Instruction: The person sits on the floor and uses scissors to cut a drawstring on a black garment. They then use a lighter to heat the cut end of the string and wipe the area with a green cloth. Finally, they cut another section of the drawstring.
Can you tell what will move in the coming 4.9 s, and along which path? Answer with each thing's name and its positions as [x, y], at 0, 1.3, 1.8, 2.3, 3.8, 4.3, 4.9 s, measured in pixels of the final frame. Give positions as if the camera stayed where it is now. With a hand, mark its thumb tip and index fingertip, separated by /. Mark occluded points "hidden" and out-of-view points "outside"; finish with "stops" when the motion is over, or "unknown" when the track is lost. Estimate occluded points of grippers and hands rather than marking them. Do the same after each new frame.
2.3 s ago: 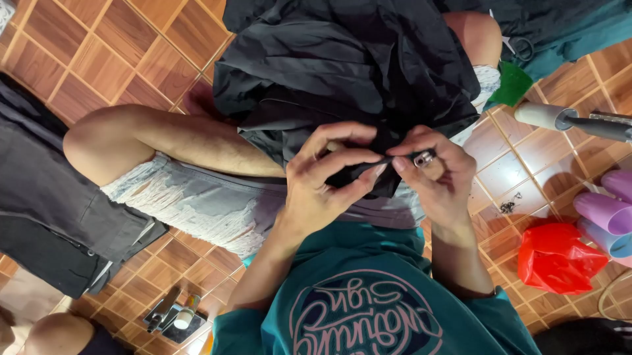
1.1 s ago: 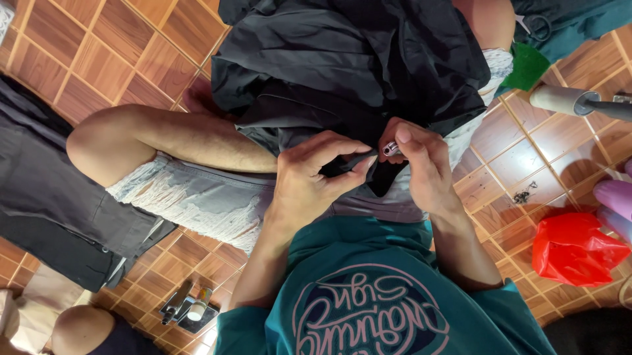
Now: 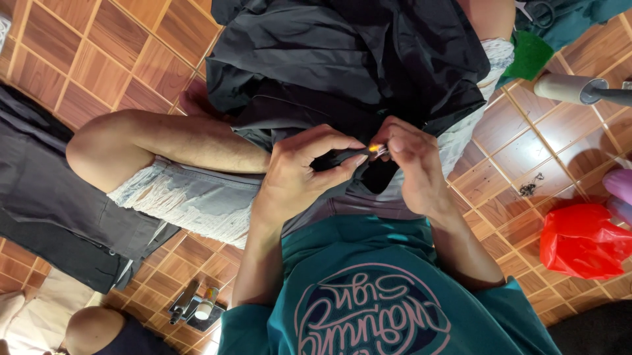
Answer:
blue lighter: [382, 152] [417, 158] [419, 159] [393, 198] [375, 203] [377, 196] [391, 177]
left hand: [360, 160]/[361, 145] [332, 177]/[324, 137] [327, 176]/[323, 146] [322, 159]/[313, 154] [335, 167]/[333, 161] [342, 164]/[341, 164] [345, 169]/[342, 165]
right hand: [393, 139]/[368, 156] [364, 169]/[368, 161] [364, 166]/[366, 146] [375, 154]/[361, 166] [348, 159]/[344, 151] [354, 153]/[354, 153] [357, 155]/[359, 158]

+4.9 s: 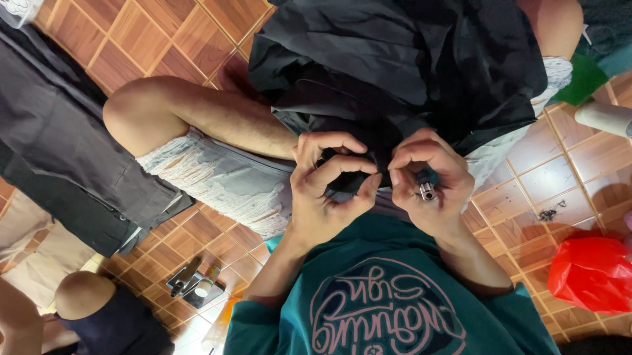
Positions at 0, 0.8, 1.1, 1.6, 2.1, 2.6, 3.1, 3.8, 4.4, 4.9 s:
black garment: [397, 77] [388, 68] [387, 66] [396, 71] stops
blue lighter: [427, 187] [591, 92] [558, 75] [547, 73] stops
black-handled scissors: [594, 35] [594, 35] [594, 35] [574, 25] [507, 80] [409, 161] [411, 161] [421, 204] [396, 210] [393, 207]
left hand: [380, 175]/[377, 171] [354, 174]/[350, 164] [344, 175]/[339, 169] [347, 173]/[342, 166] [361, 161]/[358, 151] [360, 168]/[356, 157] [359, 171]/[354, 158] [350, 175]/[347, 162] [354, 169]/[356, 166] [355, 169]/[357, 166]
right hand: [391, 162]/[393, 165] [573, 79]/[608, 70] [529, 70]/[559, 50] [559, 63]/[577, 42] [611, 89]/[626, 80] [383, 173]/[418, 151] [383, 167]/[418, 148] [400, 225]/[422, 195] [387, 232]/[394, 218] [382, 227]/[389, 211]

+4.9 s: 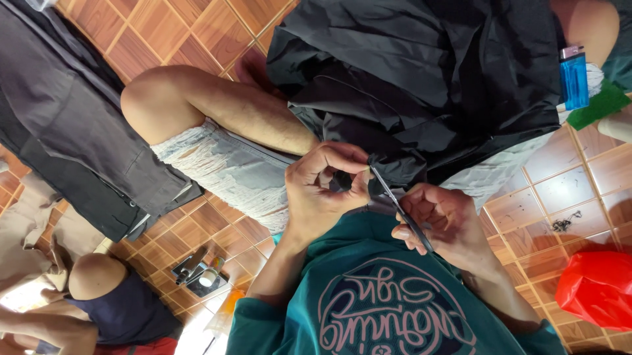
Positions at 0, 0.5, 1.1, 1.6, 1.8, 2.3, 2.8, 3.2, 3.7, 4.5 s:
black garment: [417, 75] [414, 79] [413, 79] [413, 78] [414, 78] [407, 84] [409, 83] [418, 82] [416, 83] [413, 84]
black-handled scissors: [402, 211] [401, 208] [401, 206] [437, 175] [418, 173] [402, 177] [394, 186] [404, 185] [409, 176] [405, 176]
left hand: [366, 171]/[368, 168] [368, 170]/[368, 168] [369, 171]/[367, 169] [343, 185]/[340, 179] [270, 210]/[277, 208] [272, 258]/[265, 263] [326, 218]/[312, 205] [354, 190]/[342, 176] [354, 189]/[346, 176] [351, 181]/[338, 173]
right hand: [389, 230]/[398, 215] [392, 225]/[402, 209] [391, 228]/[402, 212] [390, 200]/[438, 155] [385, 186]/[422, 156] [375, 188]/[409, 161] [372, 192]/[403, 173] [371, 193]/[409, 167] [374, 190]/[409, 169] [372, 187]/[404, 163]

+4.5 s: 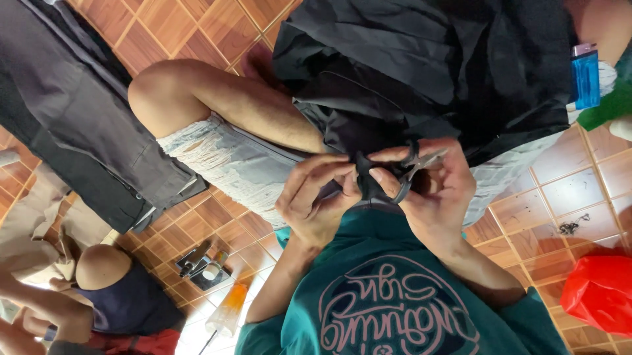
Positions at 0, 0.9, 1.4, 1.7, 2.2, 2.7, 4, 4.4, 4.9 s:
black garment: [425, 77] [414, 79] [416, 80] [418, 80] [421, 81] [420, 82] [416, 82] stops
black-handled scissors: [414, 168] [378, 217] [377, 213] [381, 219] [379, 213] [376, 213] [375, 211] stops
left hand: [358, 173]/[347, 164] [347, 165]/[346, 169] [350, 164]/[350, 167] [350, 165]/[347, 169] [351, 161]/[350, 164] [357, 165]/[352, 166] [353, 164]/[350, 166] [355, 164]/[354, 169] [358, 170]/[351, 170]
right hand: [380, 180]/[413, 156] [369, 240]/[379, 223] [371, 232]/[378, 218] [376, 242]/[382, 230] [372, 235]/[379, 220] [361, 230]/[377, 223] [362, 228]/[374, 218] [365, 224]/[370, 218] [362, 225]/[373, 213]

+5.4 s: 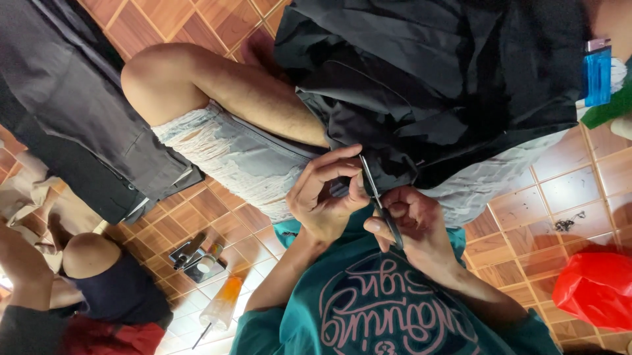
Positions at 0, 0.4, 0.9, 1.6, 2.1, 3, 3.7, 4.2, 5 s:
black garment: [431, 79] [428, 83] [426, 79] [415, 56] [420, 55] [426, 74] [443, 60] [446, 58] [472, 42]
blue lighter: [597, 74] [597, 74] [597, 74] [597, 74] [597, 74] [597, 74] [597, 74] [597, 74] [518, 191]
black-handled scissors: [381, 205] [474, 207] [416, 175] [424, 168] [519, 199] outside [602, 34] outside outside
left hand: [365, 171]/[356, 171] [226, 210]/[227, 213] [263, 215]/[269, 218] [308, 185]/[352, 173] [345, 154]/[349, 148] [384, 164]/[379, 167] [367, 158]/[361, 160] [395, 158]/[388, 159] [469, 153]/[482, 135]
right hand: [368, 224]/[379, 213] [432, 242]/[470, 185] [385, 199]/[422, 154] [382, 176]/[415, 148] [437, 170]/[513, 161] [580, 108]/[618, 124] [582, 60]/[606, 52] outside [476, 161]/[501, 133]

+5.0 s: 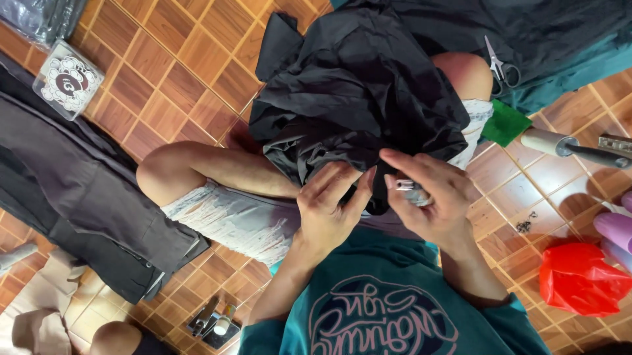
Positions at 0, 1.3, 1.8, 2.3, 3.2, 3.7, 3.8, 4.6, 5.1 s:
black garment: [355, 101] [364, 103] [364, 103] [360, 103] [355, 108] [339, 111] [337, 112] [340, 117] [327, 154]
blue lighter: [413, 191] [396, 171] [394, 170] [393, 200] [411, 185] [411, 166] [410, 161] [433, 157] [468, 152]
left hand: [370, 172]/[370, 159] [375, 171]/[376, 164] [376, 169]/[380, 162] [370, 173]/[377, 162] [334, 187]/[334, 176] [225, 198]/[231, 184] [230, 198]/[231, 185] [274, 216]/[274, 202] [247, 227]/[231, 178]
right hand: [377, 176]/[382, 155] [405, 150]/[386, 176] [402, 148]/[385, 173] [387, 206]/[374, 165] [389, 164]/[390, 164] [407, 138]/[398, 147] [404, 137]/[401, 140] [417, 147]/[423, 143] [452, 127]/[465, 135]

